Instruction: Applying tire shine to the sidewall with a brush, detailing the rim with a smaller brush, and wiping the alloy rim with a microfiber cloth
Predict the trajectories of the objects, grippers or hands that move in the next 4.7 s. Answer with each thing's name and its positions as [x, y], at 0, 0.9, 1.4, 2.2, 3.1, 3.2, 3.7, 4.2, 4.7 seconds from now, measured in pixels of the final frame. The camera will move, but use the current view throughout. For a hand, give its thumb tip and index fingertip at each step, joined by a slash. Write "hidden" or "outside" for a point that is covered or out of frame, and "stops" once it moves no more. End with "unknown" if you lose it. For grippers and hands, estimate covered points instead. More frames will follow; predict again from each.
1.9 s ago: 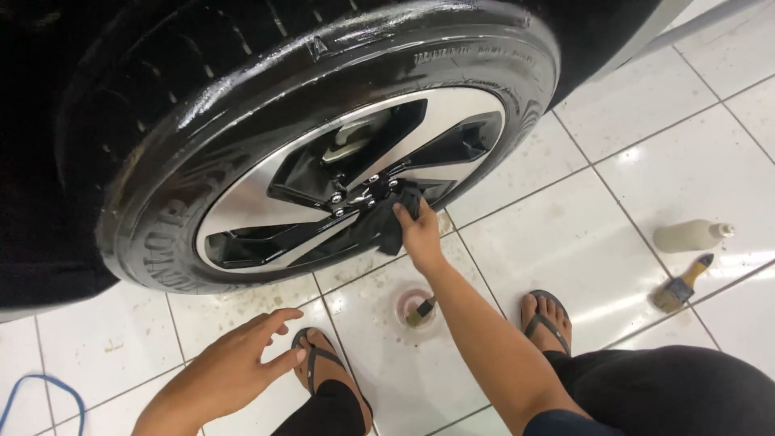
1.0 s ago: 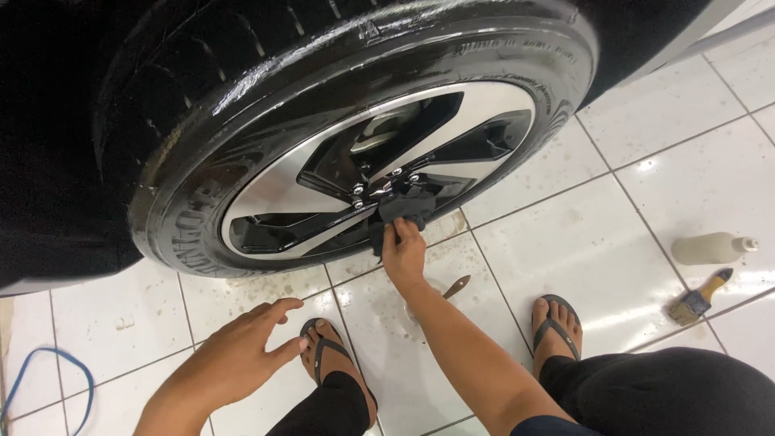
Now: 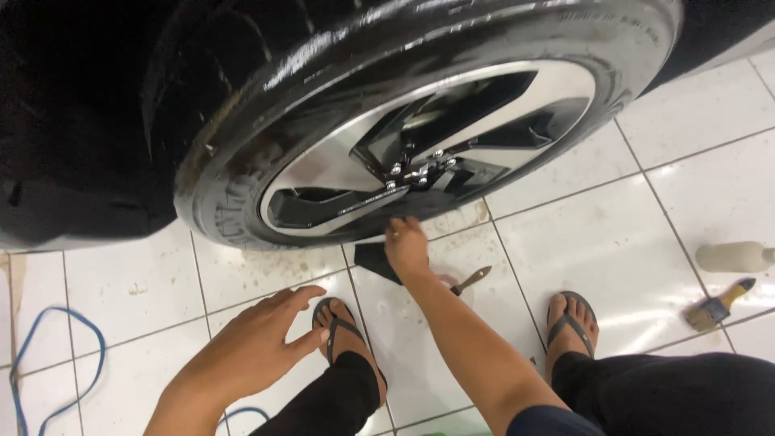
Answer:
dark gray microfiber cloth: [397, 218] [401, 213] [360, 228] [355, 222] [385, 201] [386, 201] [311, 212] [312, 210] [342, 202]
left hand: [323, 331]/[323, 294] [323, 334]/[323, 295] [320, 335]/[321, 295] [313, 326]/[307, 289] [221, 260]/[221, 255] [203, 259]/[199, 254] [271, 299]/[250, 287] [270, 307]/[247, 288] [282, 305]/[261, 282]
right hand: [390, 228]/[391, 225] [382, 225]/[400, 217] [362, 222]/[367, 220] [340, 238]/[340, 225] [368, 208]/[375, 198] [359, 211]/[364, 201] [296, 223]/[299, 208] [313, 204]/[314, 193] [324, 216]/[326, 196]

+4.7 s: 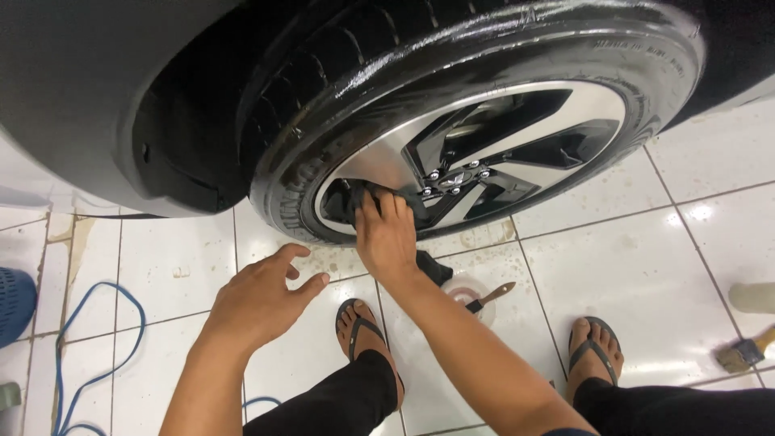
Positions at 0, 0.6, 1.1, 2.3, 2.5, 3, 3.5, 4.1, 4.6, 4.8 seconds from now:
dark gray microfiber cloth: [378, 199] [357, 196] [368, 201] [366, 229] [373, 229] [388, 245] [425, 231] [451, 216] [484, 204] [497, 199]
left hand: [322, 276]/[302, 258] [327, 277]/[312, 262] [307, 277]/[291, 260] [312, 285]/[290, 268] [310, 284]/[286, 267] [313, 287]/[299, 267] [306, 285]/[291, 268] [318, 284]/[301, 262] [332, 278]/[312, 259] [324, 278]/[304, 260]
right hand: [360, 209]/[364, 191] [316, 258]/[328, 210] [342, 256]/[343, 213] [361, 257]/[353, 242] [371, 257]/[364, 244] [335, 269]/[375, 233] [379, 265]/[406, 237] [414, 245]/[432, 217] [439, 237]/[468, 206] [461, 238]/[472, 209]

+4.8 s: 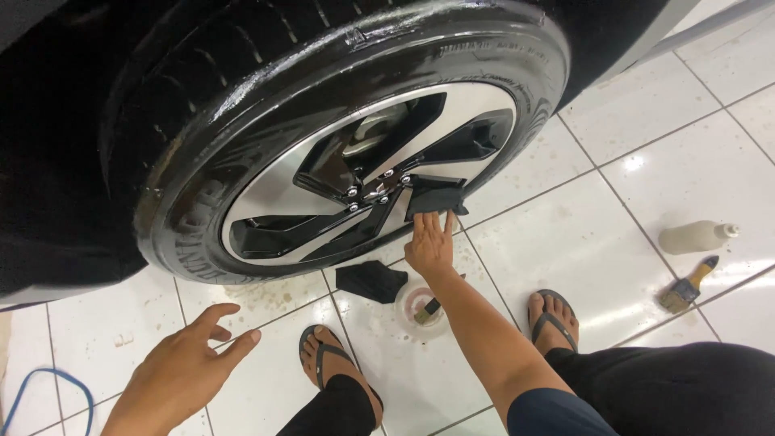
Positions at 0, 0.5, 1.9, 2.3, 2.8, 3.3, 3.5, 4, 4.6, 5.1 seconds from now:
dark gray microfiber cloth: [436, 196] [435, 188] [484, 130] [485, 131] [434, 123] [397, 150] [398, 153] [393, 135] [359, 167] [471, 132]
left hand: [257, 328]/[237, 311] [266, 331]/[248, 309] [266, 323]/[248, 308] [277, 316]/[254, 300] [268, 326]/[245, 311] [263, 328]/[244, 312] [263, 328]/[245, 312] [275, 322]/[257, 305] stops
right hand: [411, 241]/[415, 211] [391, 224]/[414, 200] [469, 152]/[479, 139] [454, 159]/[492, 151] [396, 158]/[411, 133] [379, 187]/[371, 172] [386, 194]/[374, 171] [327, 193]/[354, 138] [335, 223]/[342, 195] [422, 163]/[455, 129]

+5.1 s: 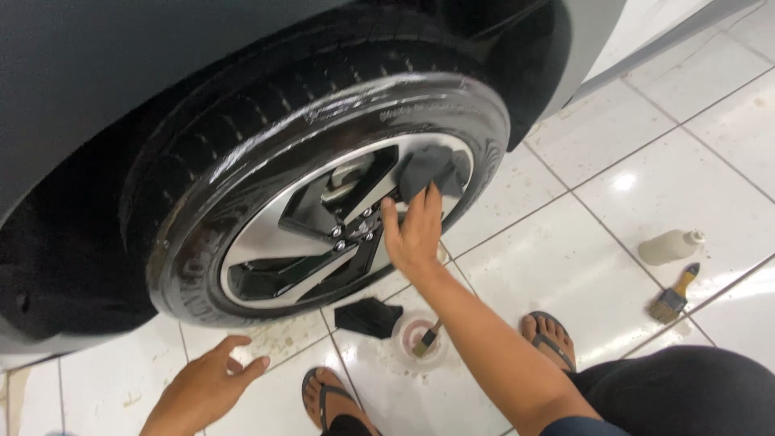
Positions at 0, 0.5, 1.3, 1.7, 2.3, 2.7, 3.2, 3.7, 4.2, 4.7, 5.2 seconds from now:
dark gray microfiber cloth: [430, 171] [426, 175] [418, 180] [429, 178] [417, 175] [422, 178] [403, 192] [422, 171] [430, 171] [393, 207] [433, 181]
left hand: [268, 357]/[250, 344] [269, 355]/[251, 344] [267, 355]/[252, 343] [272, 356]/[257, 343] [272, 358]/[255, 345] [272, 359]/[253, 348] [271, 361]/[256, 347] [290, 371]/[274, 354] [283, 367]/[266, 354] [284, 361]/[270, 348] [281, 362]/[265, 351]
right hand: [391, 201]/[416, 169] [376, 213]/[395, 201] [381, 216]/[396, 186] [384, 212]/[408, 217] [376, 210]/[395, 175] [383, 217]/[401, 185] [368, 232]/[391, 194] [377, 210]/[403, 175] [378, 207]/[413, 170] [356, 249]/[373, 244] [393, 205]/[427, 171]

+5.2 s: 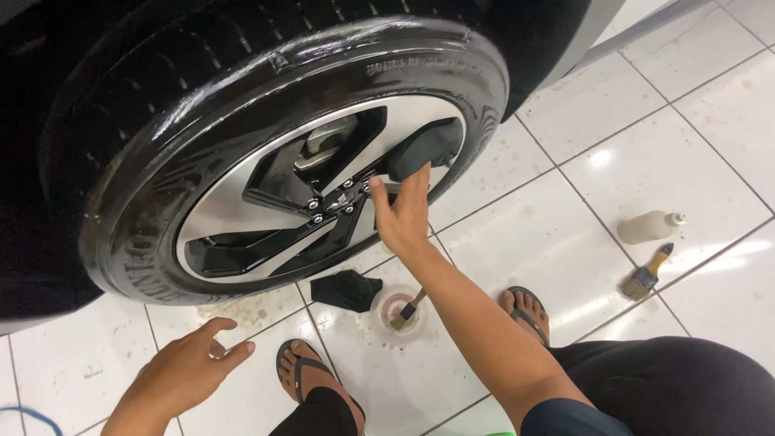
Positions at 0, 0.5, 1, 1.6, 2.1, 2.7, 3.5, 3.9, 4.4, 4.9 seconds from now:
dark gray microfiber cloth: [421, 150] [424, 136] [427, 141] [428, 133] [407, 131] [339, 206] [320, 193] [315, 182] [305, 171] [353, 143]
left hand: [251, 341]/[234, 328] [255, 340]/[237, 325] [254, 339]/[236, 324] [255, 337]/[239, 321] [252, 338]/[236, 325] [268, 325]/[266, 300] [261, 343]/[262, 312] [267, 339]/[266, 309] [271, 343]/[272, 313] [264, 344]/[262, 312]
right hand: [376, 176]/[415, 139] [376, 175]/[407, 138] [374, 179]/[393, 157] [383, 178]/[423, 144] [347, 171]/[370, 161] [315, 247]/[324, 222] [277, 238]/[295, 208] [279, 237]/[298, 183] [253, 227]/[286, 150] [333, 201]/[332, 154]

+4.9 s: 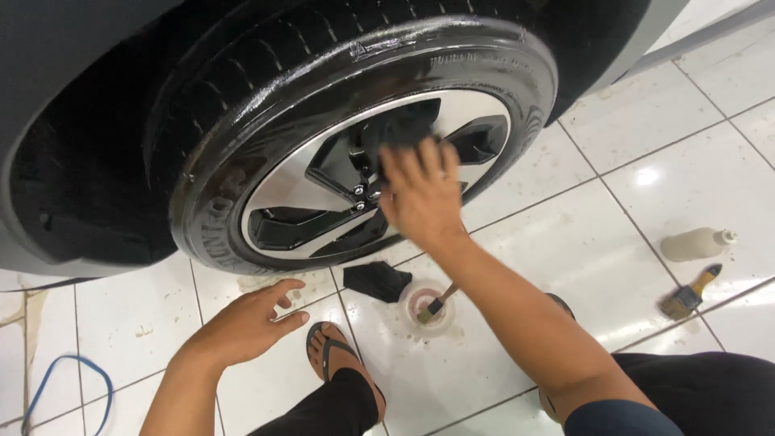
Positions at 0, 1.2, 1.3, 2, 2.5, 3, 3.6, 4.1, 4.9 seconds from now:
dark gray microfiber cloth: [403, 134] [383, 194] [369, 192] [355, 158] [356, 149] [374, 159] [377, 142] [300, 183] [358, 194]
right hand: [379, 188]/[383, 144] [377, 209]/[391, 211] [356, 203]/[373, 199] [339, 181]/[351, 164] [335, 158]/[337, 152] [341, 182]/[336, 181] [352, 155]/[356, 142] [282, 213]/[263, 211] [332, 209]/[328, 201]

